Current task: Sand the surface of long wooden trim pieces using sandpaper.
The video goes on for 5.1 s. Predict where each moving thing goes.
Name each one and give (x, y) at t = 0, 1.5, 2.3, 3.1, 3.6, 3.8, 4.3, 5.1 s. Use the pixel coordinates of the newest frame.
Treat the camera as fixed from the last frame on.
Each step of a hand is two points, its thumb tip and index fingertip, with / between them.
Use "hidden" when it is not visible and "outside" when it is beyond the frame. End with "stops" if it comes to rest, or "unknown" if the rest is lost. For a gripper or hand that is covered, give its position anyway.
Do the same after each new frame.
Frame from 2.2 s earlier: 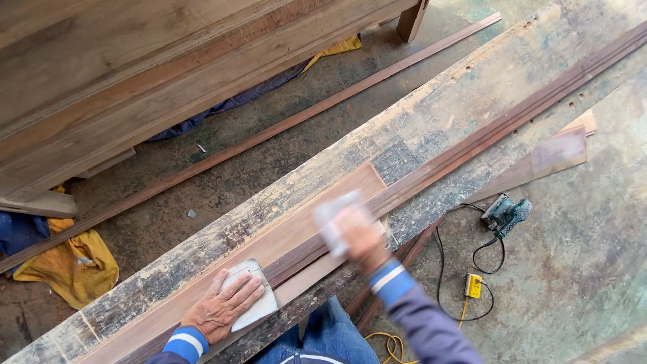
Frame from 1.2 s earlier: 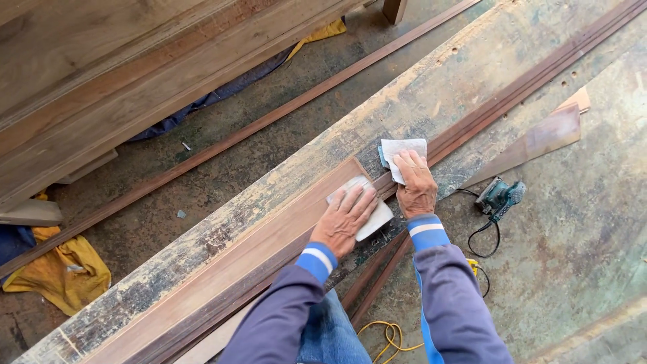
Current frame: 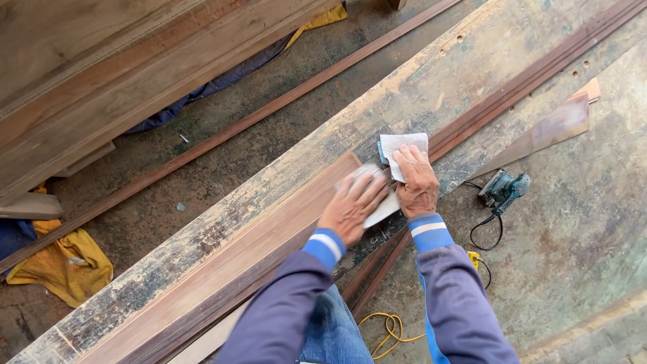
folded blue-backed sandpaper: (403, 153) (405, 149) (220, 295) (299, 238) (298, 242) (207, 313) (194, 324) (280, 262)
gray-white sandpaper sheet: (369, 195) (229, 297) outside outside outside outside outside outside
long dark wooden trim piece: (437, 147) (362, 197) (295, 249) (324, 225) (330, 222) (312, 239) (310, 240) (259, 277)
left hand: (363, 216)/(383, 190) (217, 312)/(240, 288) outside/(139, 363) outside outside outside outside/(146, 362) outside
right hand: (402, 167)/(397, 152) (406, 162)/(398, 148) (204, 304)/(210, 294) (289, 244)/(295, 238) (276, 265)/(279, 253) (206, 324)/(197, 312) (189, 332)/(182, 322) (254, 274)/(264, 273)

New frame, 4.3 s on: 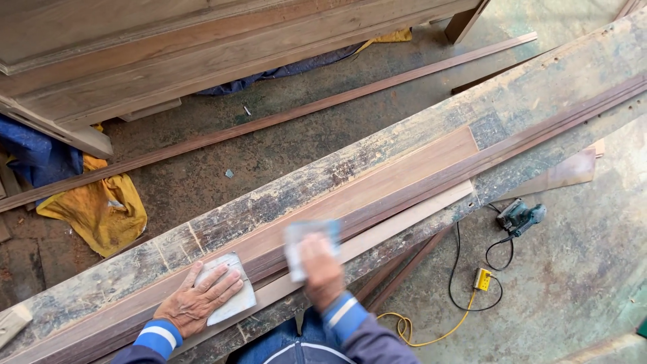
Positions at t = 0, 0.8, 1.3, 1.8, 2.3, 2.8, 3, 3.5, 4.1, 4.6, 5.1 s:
folded blue-backed sandpaper: (311, 246) (398, 204) (405, 209) (392, 206) (341, 226) (335, 226) (267, 262) (253, 286) (268, 270) (290, 265) (253, 275)
gray-white sandpaper sheet: (225, 287) (229, 286) (230, 284) (202, 298) (134, 320) (134, 319) (137, 318) (137, 317) (128, 320) (129, 319) (134, 322)
long dark wooden trim piece: (414, 195) (371, 216) (374, 212) (351, 226) (313, 243) (308, 245) (315, 241) (318, 242) (322, 236) (328, 235) (303, 245)
left hand: (216, 303)/(245, 281) (218, 304)/(247, 279) (219, 304)/(246, 278) (182, 315)/(215, 293) (132, 344)/(148, 309) (131, 340)/(146, 307) (129, 339)/(149, 305) (129, 345)/(152, 302) (129, 341)/(142, 307) (127, 340)/(143, 308) (121, 342)/(145, 313)
right hand: (302, 254)/(304, 240) (368, 212)/(376, 213) (387, 219)/(394, 213) (371, 216)/(377, 208) (331, 236)/(338, 226) (324, 231)/(330, 224) (257, 272)/(263, 255) (247, 293)/(245, 280) (265, 279)/(264, 266) (284, 271)/(286, 258) (258, 286)/(245, 273)

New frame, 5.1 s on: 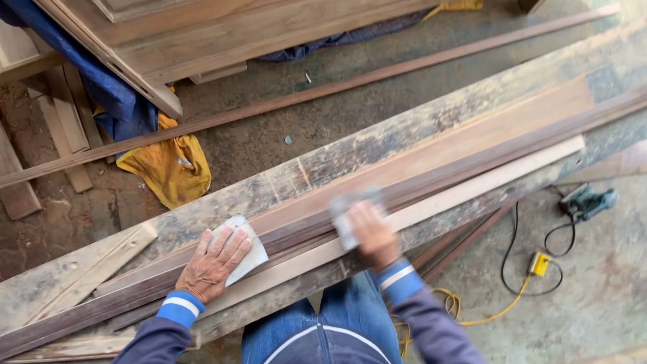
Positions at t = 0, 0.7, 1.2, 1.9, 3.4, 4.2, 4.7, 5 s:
folded blue-backed sandpaper: (358, 214) (385, 199) (377, 200) (248, 265) (435, 178) (535, 130) (562, 129) (577, 128)
gray-white sandpaper sheet: (239, 249) (192, 263) (193, 263) (190, 261) (205, 269) (395, 197) (429, 187) (485, 169)
long dark wooden trim piece: (399, 194) (341, 218) (335, 222) (328, 223) (380, 201) (496, 156) (516, 151) (528, 148)
left hand: (225, 266)/(249, 241) (181, 283)/(205, 254) (180, 288)/(206, 255) (178, 283)/(199, 253) (189, 279)/(224, 265) (381, 213)/(417, 190) (419, 208)/(448, 183) (470, 185)/(505, 163)
right hand: (360, 227)/(352, 210) (360, 208)/(366, 199) (350, 209)/(358, 200) (259, 268)/(259, 251) (435, 195)/(429, 176) (524, 141)/(528, 126) (553, 141)/(557, 126) (567, 144)/(570, 125)

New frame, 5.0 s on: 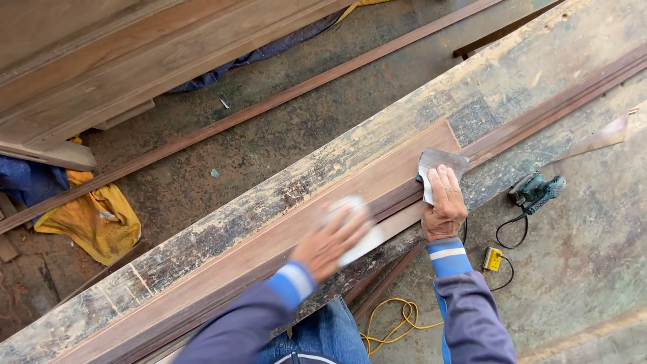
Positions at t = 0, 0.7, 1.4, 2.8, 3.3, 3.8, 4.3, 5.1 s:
folded blue-backed sandpaper: (442, 172) (443, 168) (240, 288) (161, 327) (164, 346) (205, 316) (240, 297) (137, 359)
gray-white sandpaper sheet: (353, 230) (364, 224) outside outside stops
long dark wooden trim piece: (394, 200) (399, 197) (181, 321) (117, 357) (127, 354) (146, 341) (146, 338) (175, 325)
left hand: (340, 249)/(371, 221) (351, 245)/(378, 216) outside outside outside outside outside outside
right hand: (436, 189)/(433, 170) (442, 187)/(435, 169) (253, 300)/(225, 297) (178, 337)/(151, 331) (173, 354)/(155, 345) (202, 322)/(202, 310) (225, 307)/(223, 299) (153, 363)/(122, 363)

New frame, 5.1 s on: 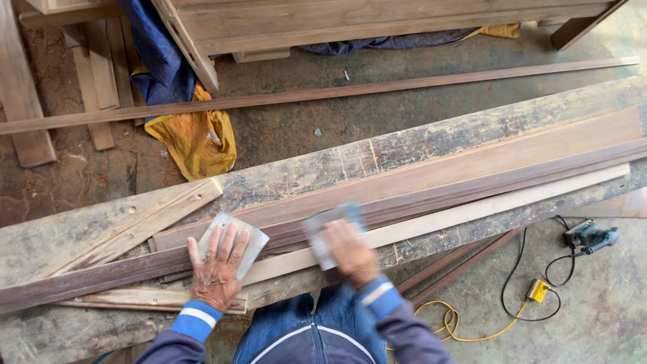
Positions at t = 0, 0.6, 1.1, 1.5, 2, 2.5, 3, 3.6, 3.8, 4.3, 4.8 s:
folded blue-backed sandpaper: (334, 233) (308, 241) (327, 233) (317, 238) (373, 219) (333, 221) (319, 217) (351, 231) (343, 231) (303, 240) (301, 240)
gray-white sandpaper sheet: (235, 245) (197, 250) (196, 250) (195, 251) (200, 249) (197, 249) (197, 251) (202, 266) stops
long dark wooden trim piece: (369, 214) (340, 220) (360, 214) (353, 216) (320, 226) (306, 230) (291, 233) (287, 248) (280, 249) (268, 250) (263, 250)
left hand: (237, 264)/(241, 233) (210, 272)/(208, 238) (211, 272)/(207, 239) (211, 272)/(206, 240) (211, 278)/(209, 238) (211, 276)/(208, 239) (216, 273)/(209, 239) (222, 294)/(213, 255) (219, 290)/(211, 254) stops
right hand: (341, 242)/(325, 229) (311, 256)/(298, 241) (332, 245)/(321, 230) (326, 248)/(318, 230) (373, 234)/(364, 218) (328, 241)/(321, 228) (322, 239)/(310, 227) (355, 253)/(339, 234) (346, 254)/(330, 235) (300, 260)/(292, 247) (299, 261)/(293, 251)

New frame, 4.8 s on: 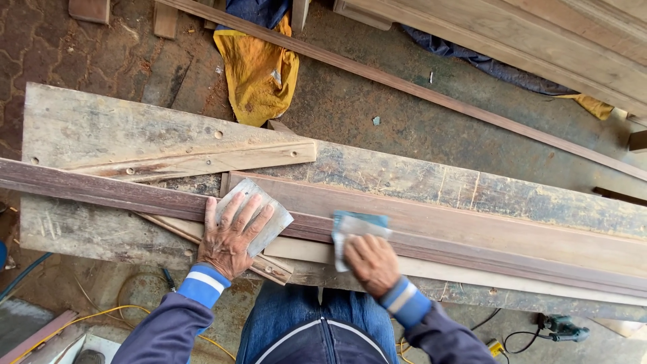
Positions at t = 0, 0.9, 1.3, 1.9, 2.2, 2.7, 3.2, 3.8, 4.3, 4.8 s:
folded blue-backed sandpaper: (360, 236) (335, 227) (339, 231) (319, 221) (344, 227) (330, 232) (296, 216) (315, 209) (338, 223) (372, 233)
gray-white sandpaper sheet: (254, 214) (255, 213) (254, 214) (188, 170) (185, 170) (188, 172) (188, 169) (189, 169) (186, 170) (178, 168)
long dark wooden trim piece: (318, 229) (300, 224) (301, 225) (274, 218) (277, 217) (268, 217) (251, 211) (258, 213) (271, 215) (328, 225)
left hand: (258, 244)/(271, 209) (257, 245)/(269, 206) (259, 244)/(271, 206) (208, 193)/(199, 157) (207, 192)/(197, 157) (206, 194)/(197, 158) (205, 196)/(196, 156) (207, 200)/(196, 156) (206, 192)/(197, 156) (200, 188)/(194, 157)
right hand: (349, 254)/(348, 243) (324, 251)/(322, 237) (328, 252)/(326, 242) (314, 247)/(305, 235) (338, 248)/(328, 241) (323, 254)/(316, 236) (287, 238)/(280, 226) (310, 242)/(299, 225) (334, 250)/(325, 232) (362, 252)/(362, 239)

